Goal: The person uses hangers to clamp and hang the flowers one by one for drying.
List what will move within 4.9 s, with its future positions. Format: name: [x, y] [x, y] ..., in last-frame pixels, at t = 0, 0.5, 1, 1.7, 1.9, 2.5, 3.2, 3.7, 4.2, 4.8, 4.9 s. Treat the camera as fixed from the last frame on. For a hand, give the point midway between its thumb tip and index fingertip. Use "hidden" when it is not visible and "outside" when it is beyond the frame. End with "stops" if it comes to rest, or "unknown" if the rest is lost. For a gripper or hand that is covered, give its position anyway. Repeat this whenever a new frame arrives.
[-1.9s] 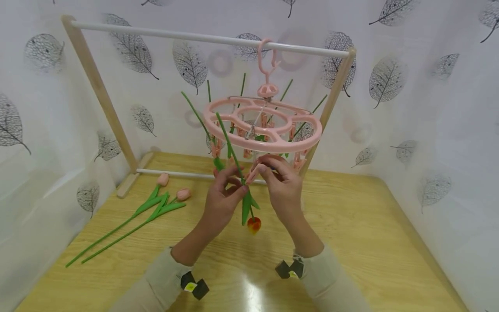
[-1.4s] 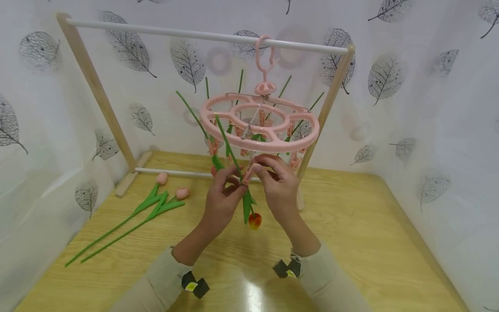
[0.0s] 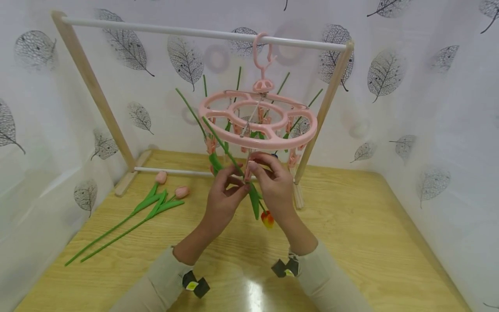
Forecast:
pink tulip: [145, 220] [145, 220] [145, 220] [145, 220] [145, 220] [145, 220] [145, 222] [146, 222] [151, 223] [175, 229] [183, 231]
left hand: [246, 177] [242, 173] [228, 173] [178, 195] [165, 201] [127, 212] [127, 232] [128, 235] [133, 235] [158, 239] [167, 241]
right hand: [250, 160] [252, 159] [278, 154] [299, 137] [294, 139] [294, 142] [294, 143] [293, 145] [291, 147] stops

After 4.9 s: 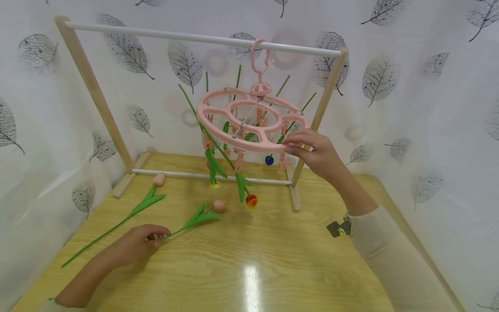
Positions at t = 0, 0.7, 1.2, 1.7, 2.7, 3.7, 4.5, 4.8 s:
pink tulip: [180, 231] [223, 244] [251, 217] [268, 198] [265, 204] [273, 197] [271, 191] [270, 192]
left hand: [165, 241] [206, 249] [233, 222] [250, 203] [241, 201] [249, 173] [271, 192] [271, 192]
right hand: [285, 148] [285, 146] [289, 151] [256, 187] [254, 198] [269, 186] [277, 173] [275, 174]

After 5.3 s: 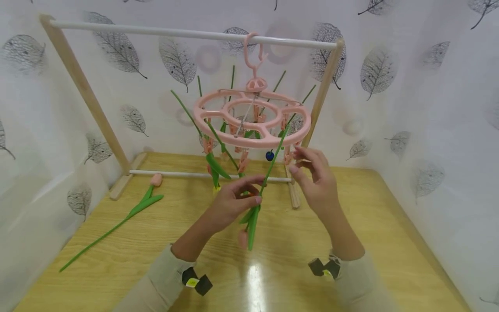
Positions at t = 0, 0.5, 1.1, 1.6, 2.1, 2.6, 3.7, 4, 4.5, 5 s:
pink round clip hanger: [253, 117] [252, 117] [246, 117] stops
pink tulip: [261, 192] [257, 190] [257, 189] [253, 187] [244, 175] [236, 170] [232, 168] stops
left hand: [264, 188] [260, 186] [259, 186] [256, 183] [245, 173] [237, 166] [234, 164] stops
right hand: [292, 158] [309, 131] [291, 143] [279, 150] [269, 152] [250, 153] [251, 148] [261, 155] [248, 168] [249, 163]

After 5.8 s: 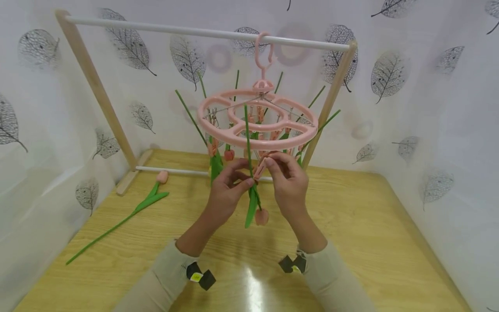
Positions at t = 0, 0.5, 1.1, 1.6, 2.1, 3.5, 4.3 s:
pink tulip: [251, 174] [255, 175] [257, 176] [256, 175] [240, 167] [239, 175] [239, 175]
left hand: [252, 171] [253, 172] [254, 173] [251, 171] [244, 164] [138, 203] [117, 225]
right hand: [268, 159] [266, 161] [263, 160] [260, 160] [260, 161] [291, 149] [289, 150]

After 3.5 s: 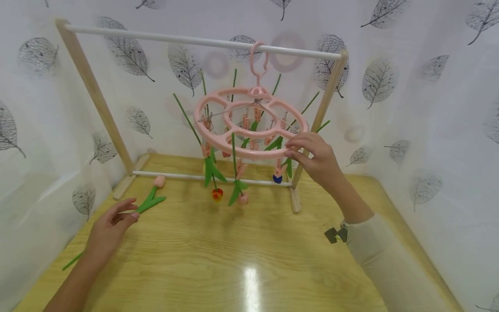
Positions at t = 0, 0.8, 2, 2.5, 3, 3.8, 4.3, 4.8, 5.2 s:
pink tulip: [131, 217] [128, 220] [140, 230] [171, 233] [205, 244] [243, 235] [260, 216] [263, 210] [273, 208]
left hand: [136, 206] [114, 229] [134, 237] [165, 242] [197, 250] [238, 239] [256, 221] [259, 214] [248, 206]
right hand: [286, 152] [284, 153] [282, 154] [280, 154] [281, 153] [284, 151] [272, 193] [258, 208] [261, 205]

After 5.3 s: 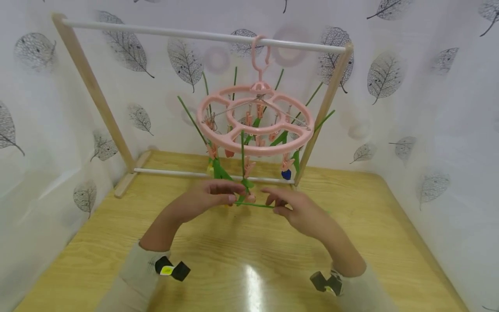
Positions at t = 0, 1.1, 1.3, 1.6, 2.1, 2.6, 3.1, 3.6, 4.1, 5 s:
pink tulip: [277, 207] [278, 195] [274, 194] [270, 197] [266, 202] [261, 200] [261, 199] [258, 197] [249, 189] [239, 181]
left hand: [240, 194] [261, 194] [265, 196] [265, 196] [268, 200] [262, 196] [261, 195] [259, 193] [250, 185] [240, 177]
right hand: [266, 201] [274, 187] [271, 189] [269, 191] [266, 191] [297, 163] [302, 137] [293, 148] [279, 154] [252, 158]

